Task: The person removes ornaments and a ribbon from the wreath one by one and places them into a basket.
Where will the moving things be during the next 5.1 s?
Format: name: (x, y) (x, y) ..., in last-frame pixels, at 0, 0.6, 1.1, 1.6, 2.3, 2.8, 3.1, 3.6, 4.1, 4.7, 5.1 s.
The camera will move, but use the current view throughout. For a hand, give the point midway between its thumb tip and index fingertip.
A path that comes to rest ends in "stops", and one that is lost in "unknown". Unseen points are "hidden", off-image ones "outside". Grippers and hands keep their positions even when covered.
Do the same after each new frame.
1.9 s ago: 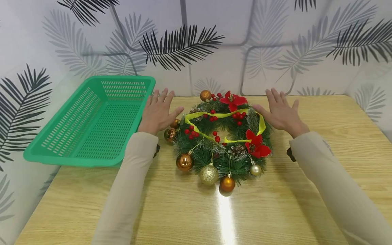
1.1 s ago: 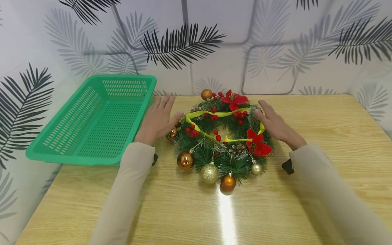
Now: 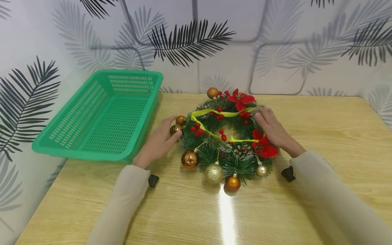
shiny copper ball ornament: (175, 130) (175, 130) (175, 130) (176, 124) (174, 112) (154, 98) (141, 94) (125, 93) (123, 101) (121, 112) (123, 117)
left hand: (182, 123) (182, 127) (182, 130) (182, 123) (180, 112) (162, 100) (149, 96) (134, 95) (131, 103) (129, 112) (129, 112)

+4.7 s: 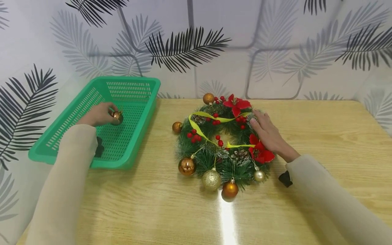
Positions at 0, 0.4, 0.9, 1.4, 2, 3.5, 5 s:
shiny copper ball ornament: (117, 118) (119, 123) (136, 120) stops
large shiny copper ball ornament: (187, 167) (187, 167) (187, 167) (187, 167) (187, 167) (186, 164) (187, 155)
left hand: (126, 117) (126, 118) (127, 113) (135, 102) (155, 104) (190, 156) (192, 153)

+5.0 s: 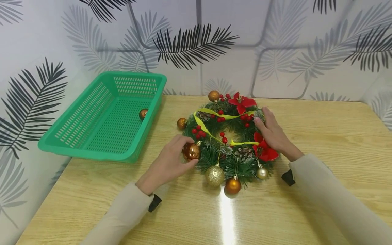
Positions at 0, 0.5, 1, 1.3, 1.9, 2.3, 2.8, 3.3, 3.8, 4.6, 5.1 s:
large shiny copper ball ornament: (191, 151) (190, 146) (184, 138) (178, 133) (161, 120) (147, 112) (129, 104) (116, 100) (114, 94) (117, 105) (120, 110)
left hand: (197, 149) (196, 144) (189, 138) (184, 133) (168, 121) (155, 113) (138, 106) (126, 102) (123, 96) (126, 107) (128, 112)

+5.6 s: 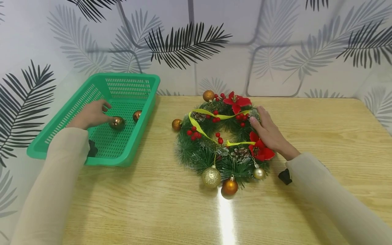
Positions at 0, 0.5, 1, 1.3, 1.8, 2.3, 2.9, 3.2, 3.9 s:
left hand: (122, 114) (122, 111) (130, 104) (136, 98) (153, 88) (174, 96) (181, 112) (183, 117) (181, 122)

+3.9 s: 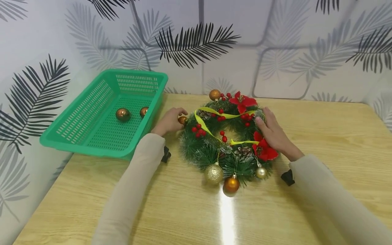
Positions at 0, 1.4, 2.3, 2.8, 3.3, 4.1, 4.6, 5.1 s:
small matte orange ball ornament: (182, 119) (182, 114) (186, 100) (183, 92) (171, 87) (150, 83) (135, 87) (125, 92)
left hand: (187, 121) (186, 115) (190, 101) (187, 96) (176, 91) (157, 87) (144, 90) (136, 95)

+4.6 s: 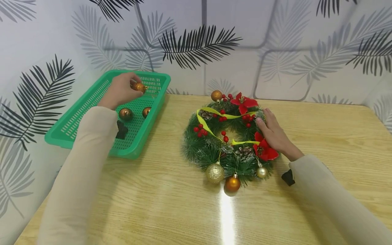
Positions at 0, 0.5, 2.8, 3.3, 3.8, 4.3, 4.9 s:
small matte orange ball ornament: (138, 87) (129, 92) (140, 128) stops
left hand: (148, 91) (139, 95) (132, 109) (137, 103) (151, 93) (169, 92) (193, 104)

